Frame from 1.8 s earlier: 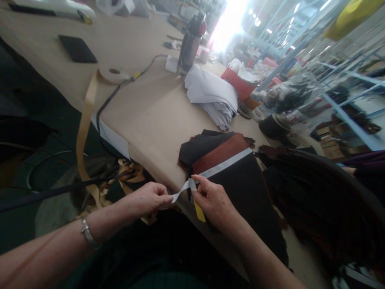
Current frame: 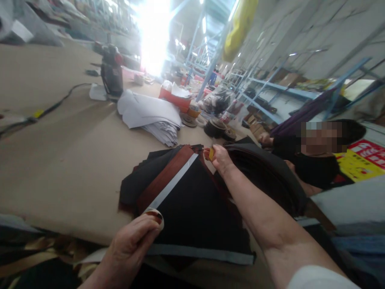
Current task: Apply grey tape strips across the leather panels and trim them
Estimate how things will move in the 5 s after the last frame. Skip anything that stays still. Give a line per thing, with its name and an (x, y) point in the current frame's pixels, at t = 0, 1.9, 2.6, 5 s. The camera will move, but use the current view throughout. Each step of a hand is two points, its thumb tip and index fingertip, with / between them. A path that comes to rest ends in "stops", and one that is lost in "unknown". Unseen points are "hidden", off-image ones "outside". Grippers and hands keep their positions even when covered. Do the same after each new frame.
yellow-handled knife: (210, 153) (313, 211) hidden (234, 169)
black leather panel: (196, 213) (335, 280) hidden (325, 264)
black leather panel with brown reverse: (164, 178) (164, 178) (191, 202) (207, 153)
grey tape with tan backing: (156, 215) (157, 201) (120, 231) (123, 218)
left hand: (159, 228)/(162, 236) (167, 212)/(155, 208) (115, 243)/(120, 241) (125, 228)/(126, 230)
right hand: (209, 146)/(207, 145) (302, 210)/(298, 206) (169, 179)/(160, 173) (232, 158)/(227, 160)

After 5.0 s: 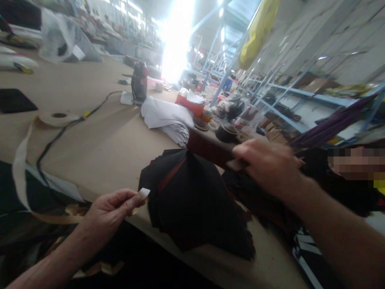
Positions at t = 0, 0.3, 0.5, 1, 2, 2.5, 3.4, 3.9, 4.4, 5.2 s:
yellow-handled knife: (236, 165) (193, 234) (194, 228) (203, 216) (196, 206) (206, 206) (250, 199) (246, 199) (246, 193) (231, 195)
black leather panel with brown reverse: (214, 150) (189, 193) (187, 190) (195, 190) stops
grey tape with tan backing: (144, 193) (142, 208) (157, 215) (179, 230) (180, 234) (181, 230) (207, 206) (206, 207) (212, 206) (170, 216)
left hand: (146, 199)/(145, 204) (141, 217)/(141, 219) (153, 221)/(153, 227) (177, 237)/(180, 242) (166, 252)/(168, 263) (171, 241)/(161, 258) (187, 210)/(171, 223) (186, 209)/(170, 221) (196, 208)/(179, 217) (110, 222)/(92, 237)
right hand: (234, 154)/(231, 157) (198, 222)/(193, 224) (201, 215)/(196, 219) (188, 223)/(180, 219) (187, 219)/(187, 220) (194, 219)/(198, 219) (239, 200)/(239, 203) (237, 202)/(237, 205) (236, 196)/(234, 195) (221, 201)/(222, 194)

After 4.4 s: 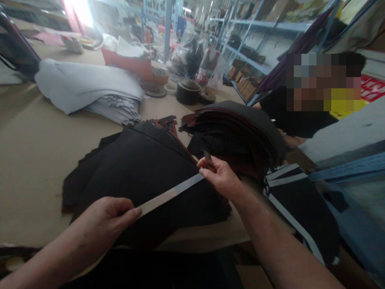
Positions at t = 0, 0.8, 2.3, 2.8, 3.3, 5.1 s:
yellow-handled knife: (209, 161) (195, 169) (189, 171) (152, 192) (96, 225) hidden
black leather panel with brown reverse: (153, 178) (153, 178) (153, 178) (153, 178) (153, 178) (147, 188)
grey tape with tan backing: (170, 194) (115, 231) (113, 239) (37, 276) outside hidden
left hand: (144, 210)/(126, 229) outside unknown
right hand: (199, 170)/(197, 168) (185, 181)/(188, 170) (180, 183)/(184, 173) (109, 232)/(111, 233) (97, 232)/(98, 238) (125, 260)/(125, 266)

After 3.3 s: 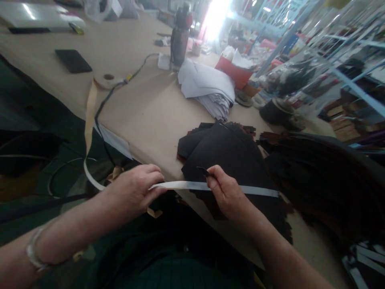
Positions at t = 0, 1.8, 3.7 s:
black leather panel with brown reverse: (232, 165) (225, 170) hidden
grey tape with tan backing: (171, 185) hidden (213, 182)
right hand: (206, 177)/(203, 181) (217, 206)/(214, 210) unknown

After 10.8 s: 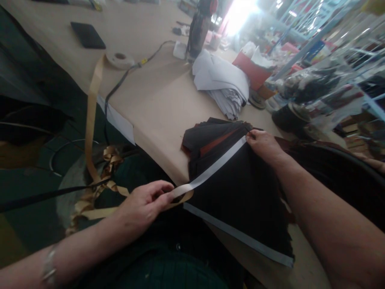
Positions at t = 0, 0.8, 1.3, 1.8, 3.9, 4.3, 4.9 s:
grey tape with tan backing: (189, 186) (206, 182) (201, 184) (197, 186) (189, 185) (194, 178) (195, 174)
left hand: (169, 197)/(172, 200) (200, 196)/(187, 215) (196, 198)/(184, 214) (184, 192)/(175, 209) unknown
right hand: (247, 138)/(246, 139) (248, 138)/(245, 139) (248, 138)/(246, 140) (248, 138)/(247, 139) (241, 138)/(243, 139) (256, 132)/(256, 135) (216, 167)/(213, 174)

